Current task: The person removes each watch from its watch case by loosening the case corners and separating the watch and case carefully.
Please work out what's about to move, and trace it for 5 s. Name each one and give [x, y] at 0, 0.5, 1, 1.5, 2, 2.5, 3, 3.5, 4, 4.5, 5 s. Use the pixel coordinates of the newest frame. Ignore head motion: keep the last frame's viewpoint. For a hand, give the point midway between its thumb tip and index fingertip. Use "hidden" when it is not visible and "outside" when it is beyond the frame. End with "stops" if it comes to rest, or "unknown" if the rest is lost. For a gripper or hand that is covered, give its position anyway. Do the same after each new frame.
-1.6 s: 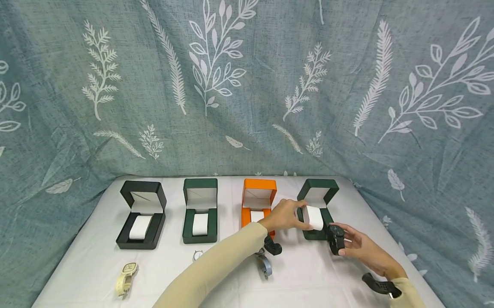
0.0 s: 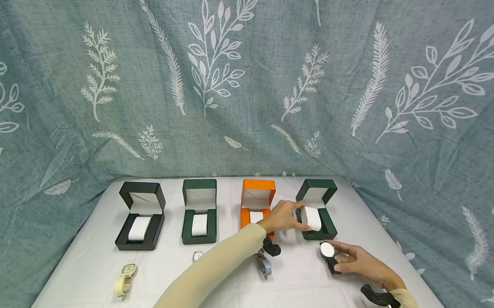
right hand: [333, 247] [330, 247] [331, 247] [333, 247] [337, 238] [338, 228] [336, 221] [332, 218] stops

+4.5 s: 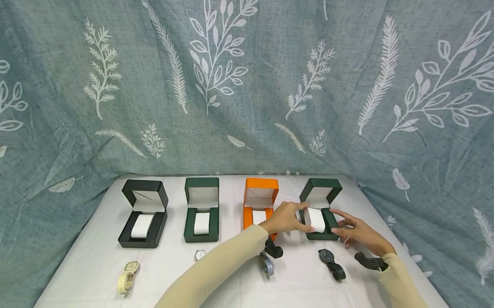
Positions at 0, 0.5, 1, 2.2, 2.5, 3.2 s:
white watch cushion: [316, 220] [318, 218] [321, 218] stops
left hand: [316, 215] [317, 214] [321, 215] [327, 217] stops

